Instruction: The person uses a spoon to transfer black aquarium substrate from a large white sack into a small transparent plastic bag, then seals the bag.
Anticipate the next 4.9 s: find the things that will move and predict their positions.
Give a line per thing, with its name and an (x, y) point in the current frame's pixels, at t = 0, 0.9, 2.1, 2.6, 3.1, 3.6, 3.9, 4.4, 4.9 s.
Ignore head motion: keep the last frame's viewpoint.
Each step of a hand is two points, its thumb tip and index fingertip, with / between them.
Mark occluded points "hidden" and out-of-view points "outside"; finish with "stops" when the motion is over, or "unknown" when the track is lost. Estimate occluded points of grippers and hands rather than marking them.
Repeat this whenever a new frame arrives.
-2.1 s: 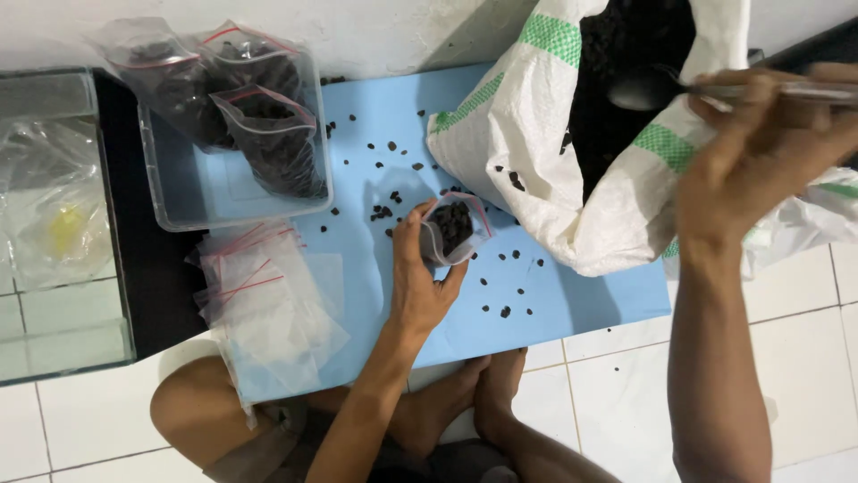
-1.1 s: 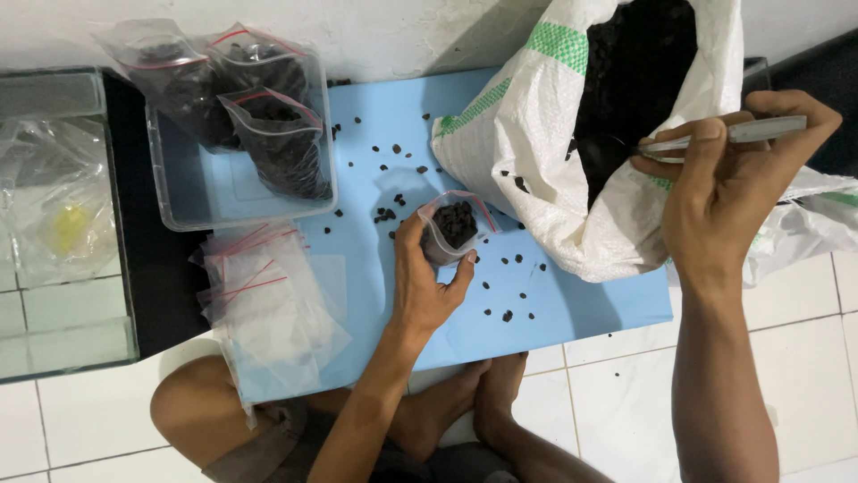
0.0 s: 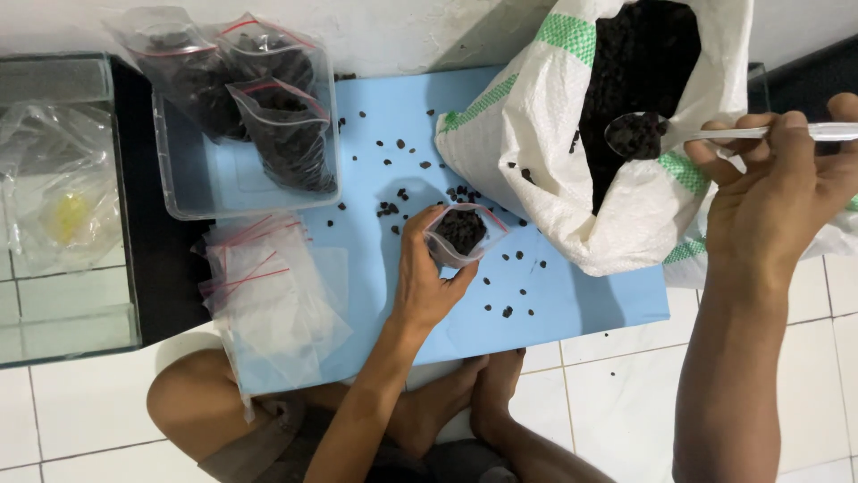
metal spoon: (724, 134) (633, 153) (563, 180) (564, 186) (554, 188) (560, 194) (640, 174) (683, 117) (675, 147)
right hand: (793, 122)/(829, 101) (675, 123)/(710, 109) (580, 154)/(619, 137) (581, 162)/(621, 153) (571, 175)/(600, 171) (594, 182)/(603, 180) (720, 161)/(726, 160) (717, 130)/(701, 116) (742, 140)/(708, 147)

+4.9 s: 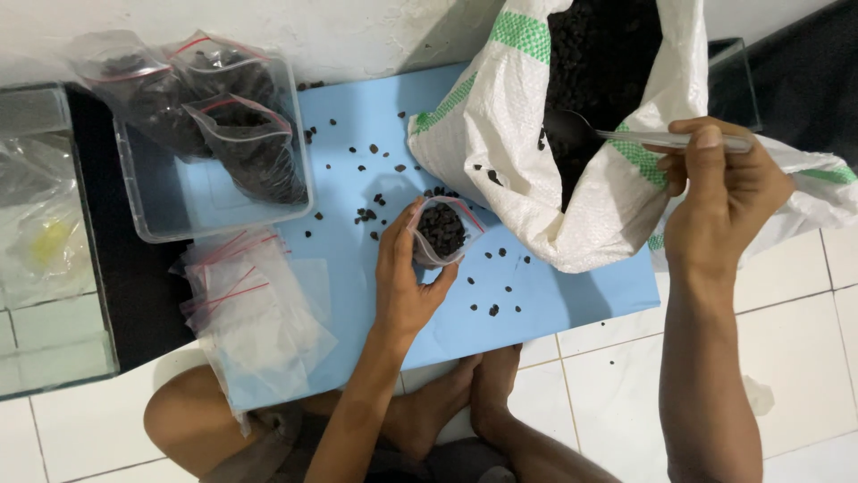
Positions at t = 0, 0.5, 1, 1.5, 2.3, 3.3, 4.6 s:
metal spoon: (643, 137) (657, 140) (711, 114) (651, 137) (572, 180) (553, 191) (669, 123)
right hand: (710, 125)/(678, 134) (719, 107)/(688, 118) (796, 101)/(776, 87) (726, 107)/(707, 102) (625, 139)/(604, 147) (615, 163)/(603, 167) (755, 90)/(721, 109)

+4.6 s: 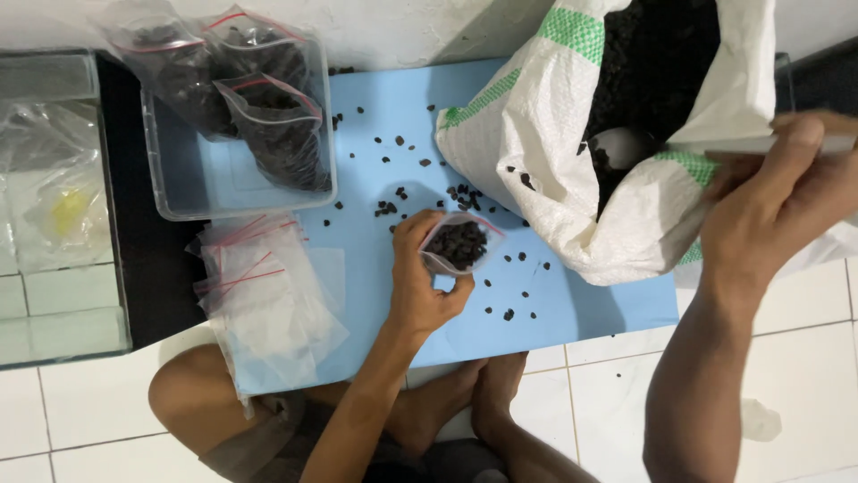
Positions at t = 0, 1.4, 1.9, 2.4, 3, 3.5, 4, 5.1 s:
metal spoon: (717, 146) (734, 152) (660, 203) (598, 216) (580, 227) (579, 252) (740, 124) (707, 172)
small clear zip bag of black substrate: (457, 246) (455, 252) (466, 254) (463, 249) (469, 250) (462, 259) (458, 262) (470, 258)
left hand: (463, 266)/(435, 216) (484, 270)/(436, 219) (478, 280)/(444, 227) (478, 274)/(447, 212) (487, 283)/(450, 218) (489, 288)/(450, 227) stops
right hand: (818, 120)/(774, 136) (830, 157)/(820, 138) (743, 178)/(737, 176) (665, 184)/(655, 183) (631, 207)/(620, 200) (649, 268)/(647, 253) (792, 143)/(778, 127) (802, 155)/(764, 150)

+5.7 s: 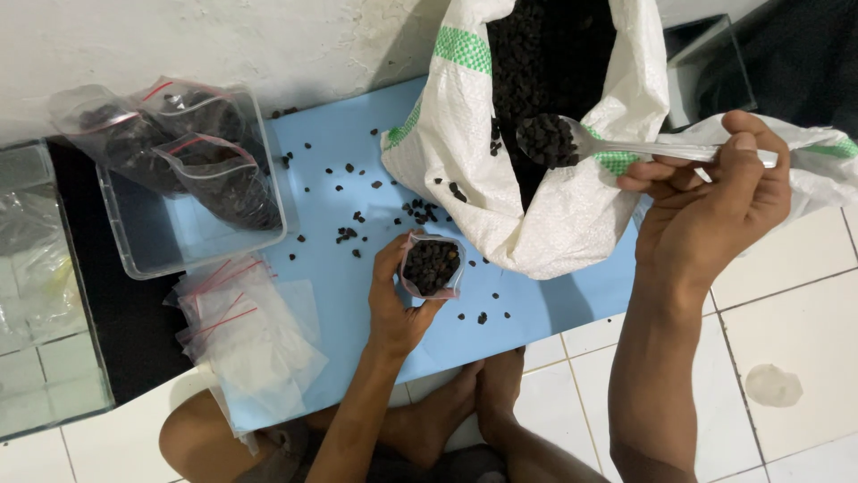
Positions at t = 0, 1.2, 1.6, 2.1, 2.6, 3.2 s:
metal spoon: (648, 149) (549, 221) (530, 225) (519, 226) (514, 229) (505, 228)
right hand: (744, 140)/(723, 127) (625, 185)/(602, 178) (597, 186)/(568, 178) (581, 184)/(558, 184) (573, 191)/(552, 190) (557, 191)/(542, 193)

